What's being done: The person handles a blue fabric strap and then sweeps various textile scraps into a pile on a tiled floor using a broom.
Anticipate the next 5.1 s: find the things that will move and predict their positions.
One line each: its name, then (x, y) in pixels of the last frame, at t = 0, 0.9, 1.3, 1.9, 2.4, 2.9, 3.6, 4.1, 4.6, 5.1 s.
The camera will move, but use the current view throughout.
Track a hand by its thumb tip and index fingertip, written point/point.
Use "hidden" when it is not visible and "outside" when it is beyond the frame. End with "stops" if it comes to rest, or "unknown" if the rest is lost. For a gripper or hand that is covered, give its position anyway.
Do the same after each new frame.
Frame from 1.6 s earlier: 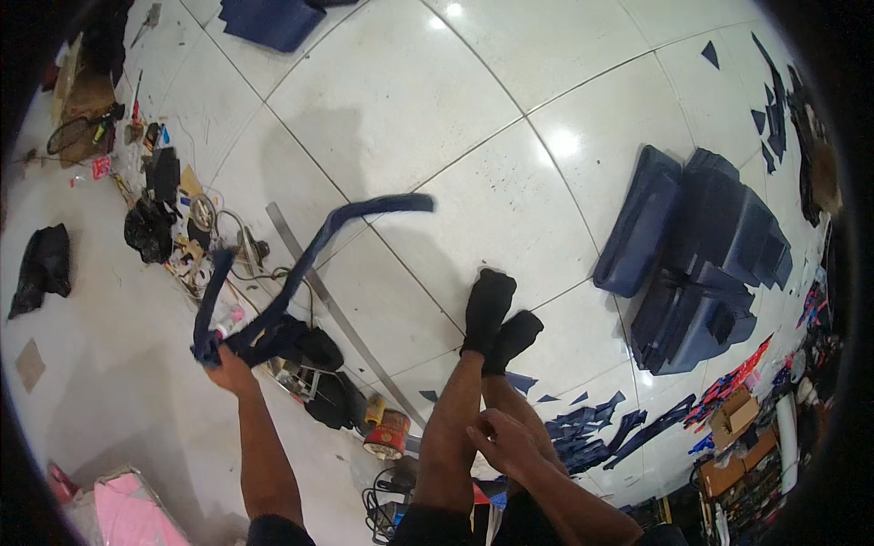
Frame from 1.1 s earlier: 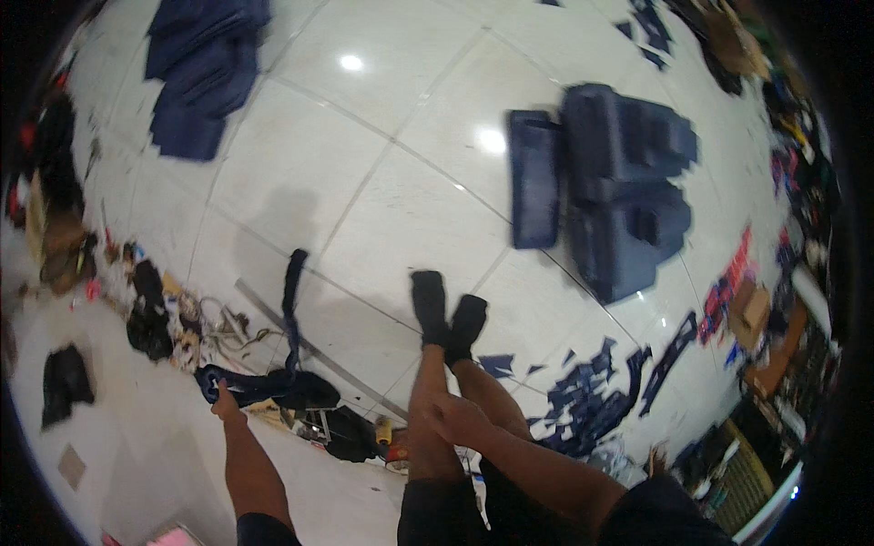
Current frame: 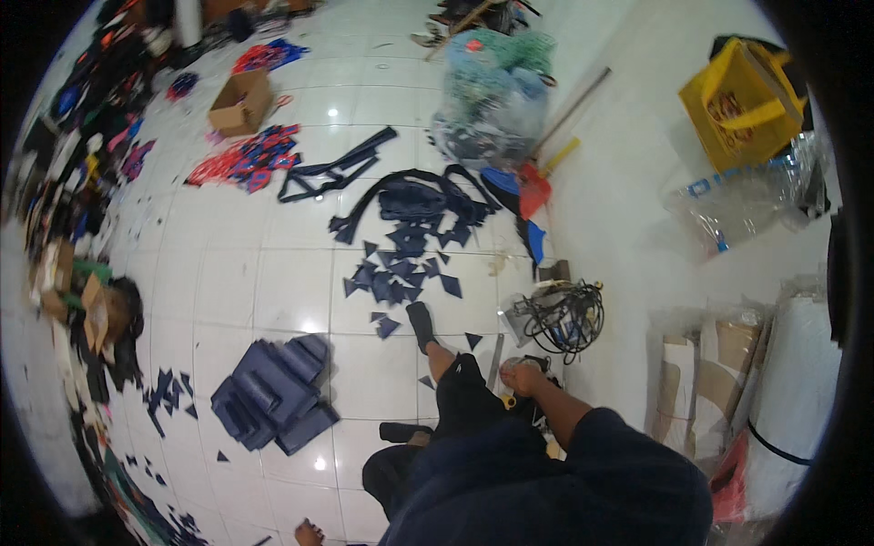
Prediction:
blue broom with wooden handle: (549, 136) (549, 136) (549, 136) (538, 150) (476, 168) (374, 395) (399, 518) (409, 490) (454, 427) (493, 331)
left hand: (302, 517)/(308, 520) (340, 282)/(339, 293) (453, 259)/(443, 274) (510, 281)/(508, 297) (540, 382)/(544, 383) (538, 437)/(541, 434) (572, 471)/(573, 465) outside outside outside
right hand: (507, 382)/(510, 377) (547, 174)/(551, 175) (574, 123)/(566, 109) (569, 114)/(572, 115) (516, 68)/(521, 72) (419, 320)/(411, 308) (410, 524)/(405, 517) (424, 505)/(428, 499) (500, 438)/(491, 433) (512, 361)/(512, 354)

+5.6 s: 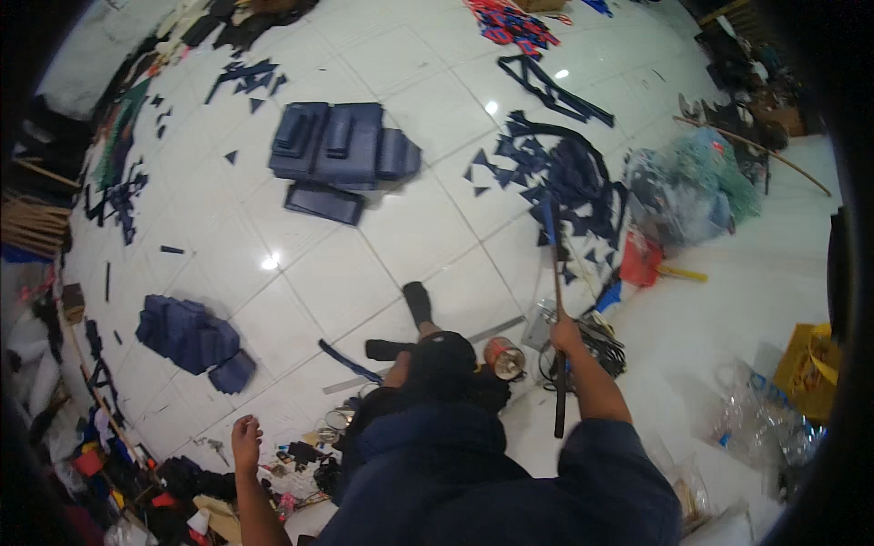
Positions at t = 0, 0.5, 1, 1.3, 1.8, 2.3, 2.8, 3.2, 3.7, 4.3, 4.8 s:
blue broom with wooden handle: (557, 280) (349, 321) (258, 305) (209, 290) (146, 272) (262, 287) (227, 333) (398, 329) (380, 321) (323, 298) (458, 302)
left hand: (253, 422)/(254, 419) (310, 441)/(309, 439) (364, 469)/(369, 471) (285, 477)/(289, 476) (315, 495)/(322, 496) (296, 500)/(303, 499) (244, 509)/(248, 508) (241, 491)/(246, 491) (198, 467)/(202, 467) (237, 451)/(240, 450) (246, 459)/(249, 462)
right hand: (554, 327)/(557, 315) (391, 345)/(389, 333) (296, 316)/(300, 307) (229, 296)/(236, 290) (149, 272)/(155, 272) (286, 297)/(285, 280) (256, 350)/(249, 336) (433, 374)/(435, 353) (427, 358)/(419, 338) (369, 336)/(366, 320) (496, 356)/(495, 334)

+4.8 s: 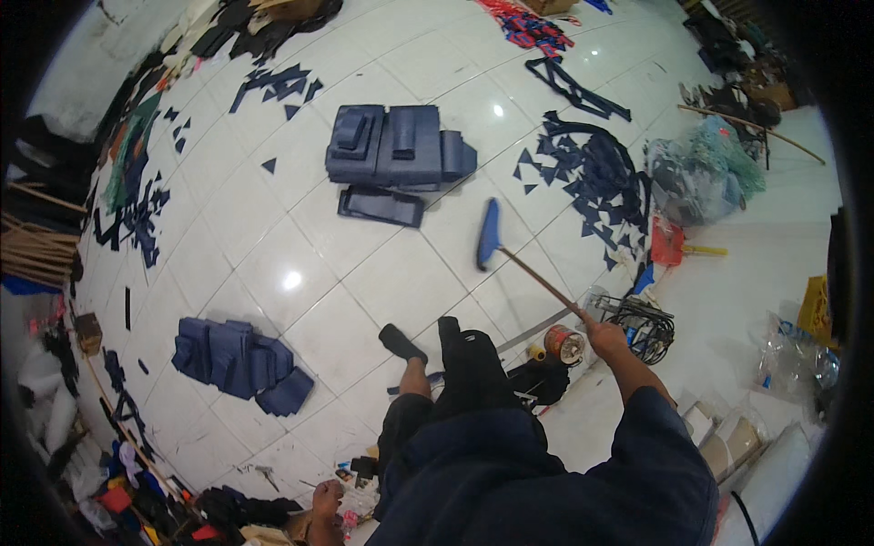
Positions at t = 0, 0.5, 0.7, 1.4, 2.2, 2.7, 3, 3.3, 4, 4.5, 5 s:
blue broom with wooden handle: (549, 288) (619, 226) (655, 216) (655, 207) (633, 232) (649, 223) (611, 140) (591, 143) (647, 114) (611, 88) (637, 137)
pile of navy fabric scraps: (595, 175) (596, 167) (601, 170) (605, 171) (601, 169) (616, 153) (623, 189) stops
navy fabric offcut with cut-out holes: (574, 90) (574, 90) (574, 90) (574, 90) (574, 90) (574, 90) (574, 90) (574, 90) (574, 90) (574, 90) (617, 124)
left hand: (337, 483)/(338, 485) (316, 462)/(317, 463) (396, 462)/(396, 462) (394, 429)/(396, 427) (359, 204)/(351, 209) (473, 227)/(458, 230) (455, 222)/(445, 224) (455, 273)/(450, 277) (556, 244)/(551, 252) (582, 282)/(565, 296) (579, 323)/(569, 332)
right hand: (589, 332)/(584, 313) (637, 238)/(642, 245) (671, 238)/(666, 230) (673, 236)/(671, 227) (628, 247)/(624, 248) (656, 265)/(657, 265) (620, 158)/(626, 171) (600, 164)/(603, 169) (666, 134)/(662, 138) (623, 99)/(622, 104) (658, 152)/(661, 157)

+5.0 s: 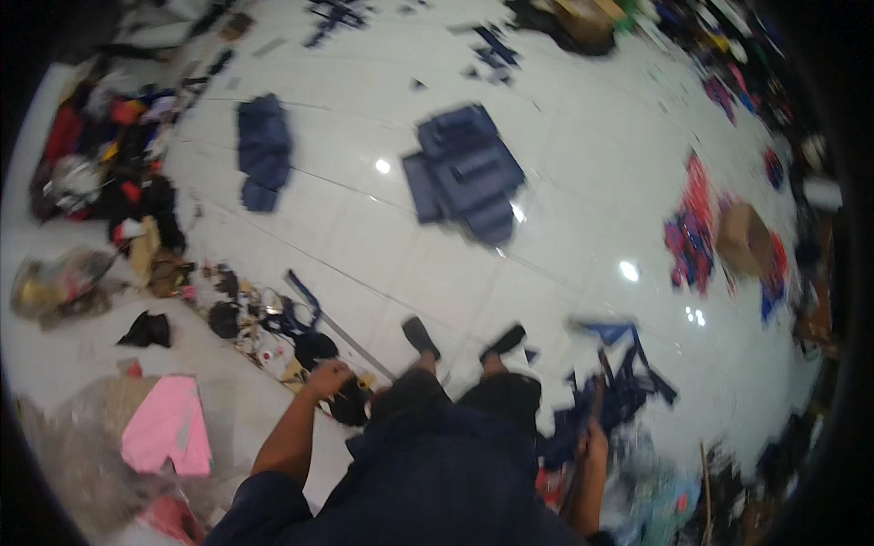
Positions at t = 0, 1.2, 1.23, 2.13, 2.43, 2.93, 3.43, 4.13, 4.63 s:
blue broom with wooden handle: (599, 389) (284, 241) (277, 239) (194, 197) (198, 218) (170, 206) (166, 206) (167, 218) (166, 193)
left hand: (352, 376)/(347, 372) (275, 389)/(280, 391) (283, 393)/(287, 395) (227, 324)/(237, 329) (215, 307)/(225, 311) (212, 305)/(221, 310) (191, 327)/(198, 328) (183, 298)/(191, 302) (172, 295)/(179, 299)
right hand: (593, 421)/(588, 426) (310, 241)/(315, 231) (300, 238)/(306, 229) (197, 186)/(203, 185) (198, 203)/(204, 205) (173, 192)/(178, 194) (167, 196)/(172, 197) (168, 207)/(173, 209) (166, 181)/(171, 183)

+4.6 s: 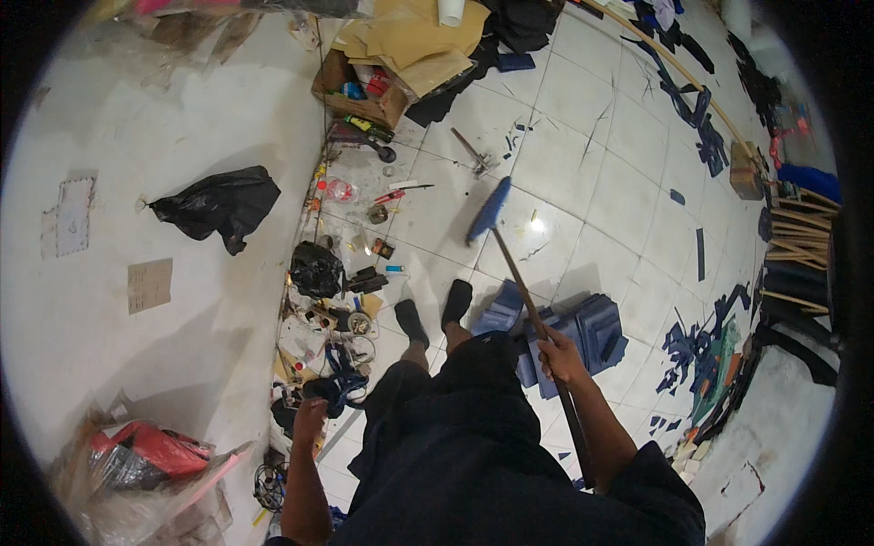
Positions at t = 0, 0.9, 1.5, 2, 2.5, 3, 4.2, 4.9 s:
blue broom with wooden handle: (522, 288) (452, 268) (457, 314) (536, 329) (557, 311) (539, 266) (577, 235) (503, 179)
left hand: (323, 403)/(322, 403) (308, 399)/(309, 394) (305, 401)/(306, 398) (289, 384)/(292, 382) (276, 361)/(279, 357) (312, 325)/(315, 329) (321, 295)/(326, 293) (333, 287)/(334, 289)
right hand: (538, 343)/(534, 328) (460, 303)/(456, 296) (474, 362)/(472, 351) (533, 360)/(539, 353) (548, 325)/(551, 323) (540, 297)/(537, 292) (577, 272)/(581, 264) (516, 204)/(512, 204)

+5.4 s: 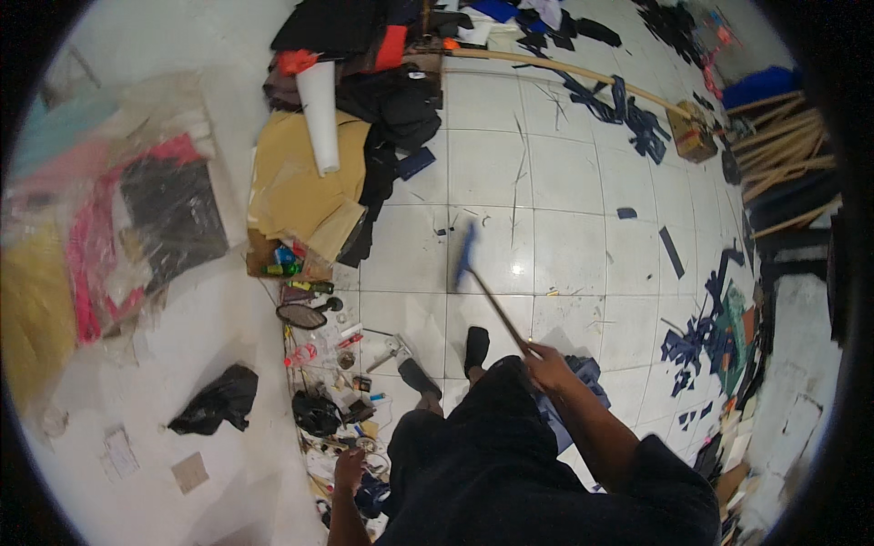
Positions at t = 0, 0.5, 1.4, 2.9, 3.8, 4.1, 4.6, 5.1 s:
blue broom with wooden handle: (507, 321) (591, 334) (585, 389) (624, 265) (649, 212) (614, 137) (620, 139) (656, 179)
left hand: (358, 453)/(360, 451) (334, 428)/(333, 427) (317, 397)/(318, 397) (352, 225)/(354, 230) (396, 148)/(397, 156) (433, 147)/(426, 155) (435, 33)/(433, 38) (552, 33)/(545, 34)
right hand: (526, 358)/(521, 347) (590, 360)/(587, 360) (571, 425)/(576, 416) (614, 293)/(615, 292) (648, 229)/(645, 228) (625, 162)/(619, 165) (619, 145)/(614, 150) (646, 181)/(639, 186)

